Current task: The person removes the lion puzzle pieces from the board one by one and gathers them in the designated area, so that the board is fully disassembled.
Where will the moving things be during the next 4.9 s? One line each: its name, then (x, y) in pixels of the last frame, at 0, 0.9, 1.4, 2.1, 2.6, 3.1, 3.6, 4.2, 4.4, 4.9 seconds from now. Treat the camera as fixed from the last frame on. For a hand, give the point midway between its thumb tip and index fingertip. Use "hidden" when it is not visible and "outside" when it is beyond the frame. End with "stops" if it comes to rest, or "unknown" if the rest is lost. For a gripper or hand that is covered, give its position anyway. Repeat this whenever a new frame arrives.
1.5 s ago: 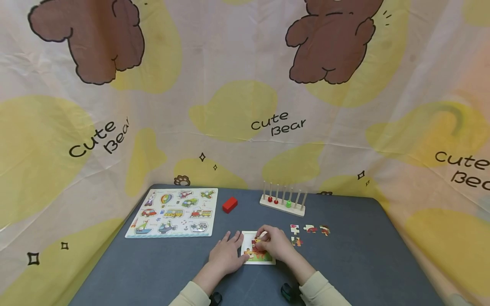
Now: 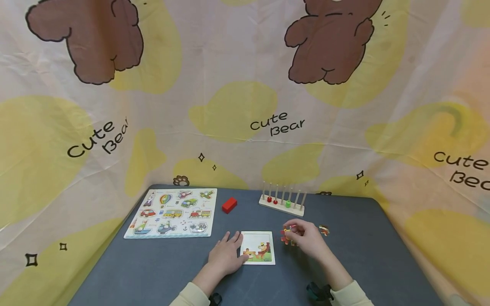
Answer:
red and orange lion mane puzzle piece: (287, 236) (308, 238) (312, 242) stops
right hand: (282, 231) (306, 235) (311, 240) (307, 232) (290, 232) (273, 237) (261, 243) (258, 248) stops

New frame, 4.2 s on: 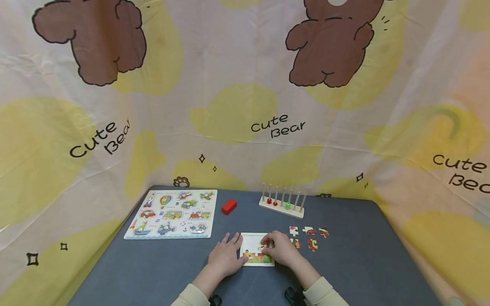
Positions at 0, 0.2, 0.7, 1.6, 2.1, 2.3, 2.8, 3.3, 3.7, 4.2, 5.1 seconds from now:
yellow and red lion face puzzle piece: (263, 248) (264, 247) (264, 248) (283, 235) (304, 233) (310, 234) (325, 238) (326, 243) stops
right hand: (258, 250) (259, 249) (260, 250) (279, 233) (299, 231) (308, 231) (322, 236) (325, 242) (325, 239) (310, 231) (272, 239)

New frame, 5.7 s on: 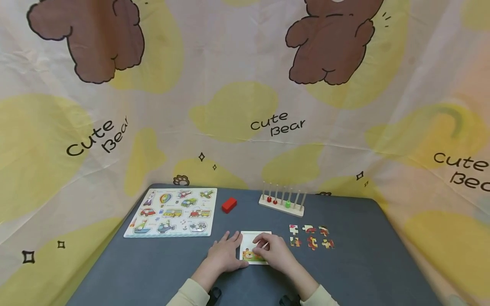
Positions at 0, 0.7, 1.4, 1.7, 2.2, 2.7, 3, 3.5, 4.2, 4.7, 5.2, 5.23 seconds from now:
orange and green corner puzzle piece: (248, 254) (248, 254) (248, 255) (251, 250) (266, 239) (280, 241) (287, 243) (295, 250) (297, 253) stops
right hand: (250, 248) (244, 256) (244, 255) (247, 248) (262, 235) (275, 237) (284, 239) (292, 246) (293, 251) (294, 249) (288, 241) (287, 241)

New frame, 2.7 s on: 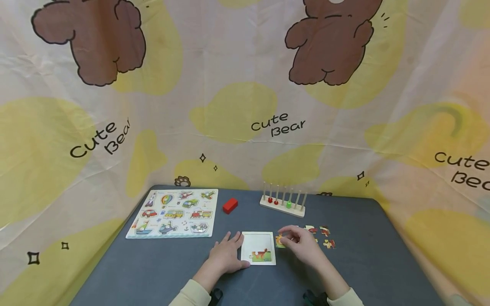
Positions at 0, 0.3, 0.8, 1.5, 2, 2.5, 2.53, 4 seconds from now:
orange and green corner puzzle piece: (281, 241) (288, 243) (296, 250) (298, 254) stops
right hand: (276, 237) (285, 239) (293, 246) (294, 251) (295, 249) (289, 241) (288, 241) (252, 259)

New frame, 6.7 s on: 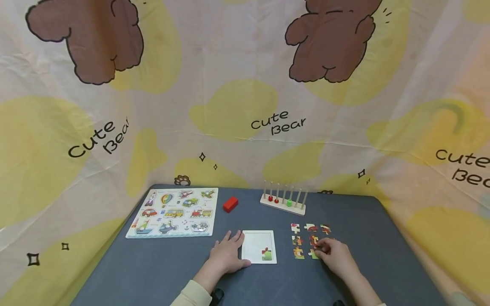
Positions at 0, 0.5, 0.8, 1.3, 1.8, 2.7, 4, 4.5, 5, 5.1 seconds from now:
green grass corner puzzle piece: (266, 254) (266, 254) (266, 254) (266, 254) (266, 254) (267, 255) (275, 252) (293, 250) (316, 253) (323, 253)
right hand: (313, 250) (310, 239) (301, 235) (286, 235) (271, 242) (261, 255) (270, 247) (289, 245) (313, 245) (318, 245)

